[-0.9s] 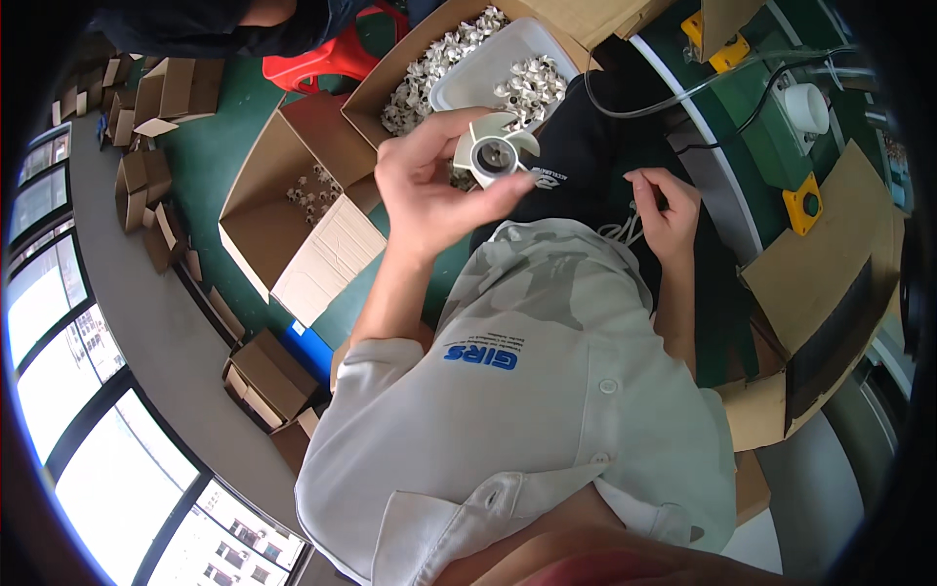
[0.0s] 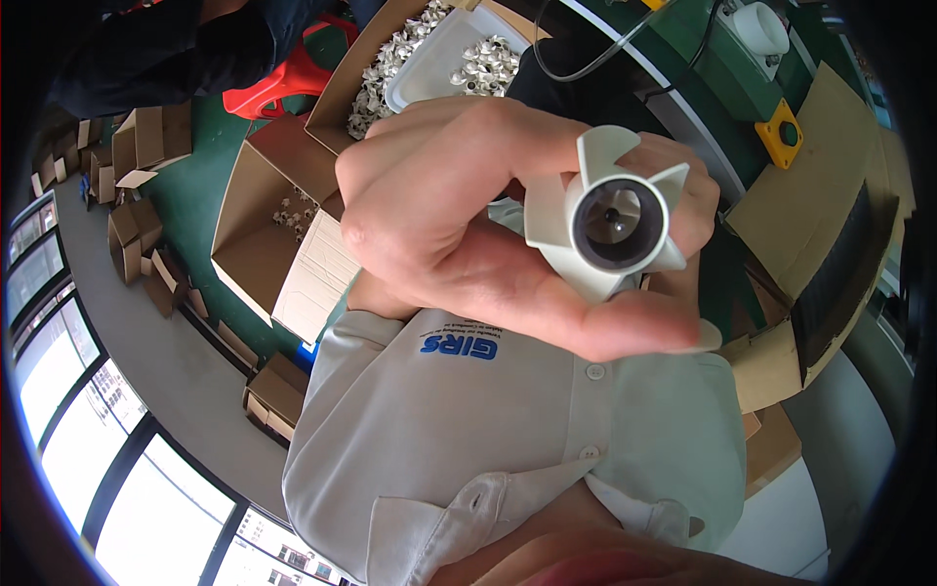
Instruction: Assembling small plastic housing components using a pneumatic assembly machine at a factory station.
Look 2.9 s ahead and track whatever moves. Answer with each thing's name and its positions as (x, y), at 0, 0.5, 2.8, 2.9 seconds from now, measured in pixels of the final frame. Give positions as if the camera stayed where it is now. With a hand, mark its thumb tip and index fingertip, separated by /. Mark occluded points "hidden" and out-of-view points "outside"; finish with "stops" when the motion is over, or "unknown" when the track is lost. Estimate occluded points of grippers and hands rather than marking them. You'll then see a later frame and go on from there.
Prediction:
white plastic fan impeller: (612, 217) (286, 175) hidden hidden
left hand: (621, 365)/(601, 137) (279, 160)/(295, 171) (656, 286)/(647, 269) (662, 292)/(654, 277)
right hand: (593, 184)/(590, 180) (621, 137)/(613, 131) (534, 344)/(533, 320) (614, 272)/(603, 251)

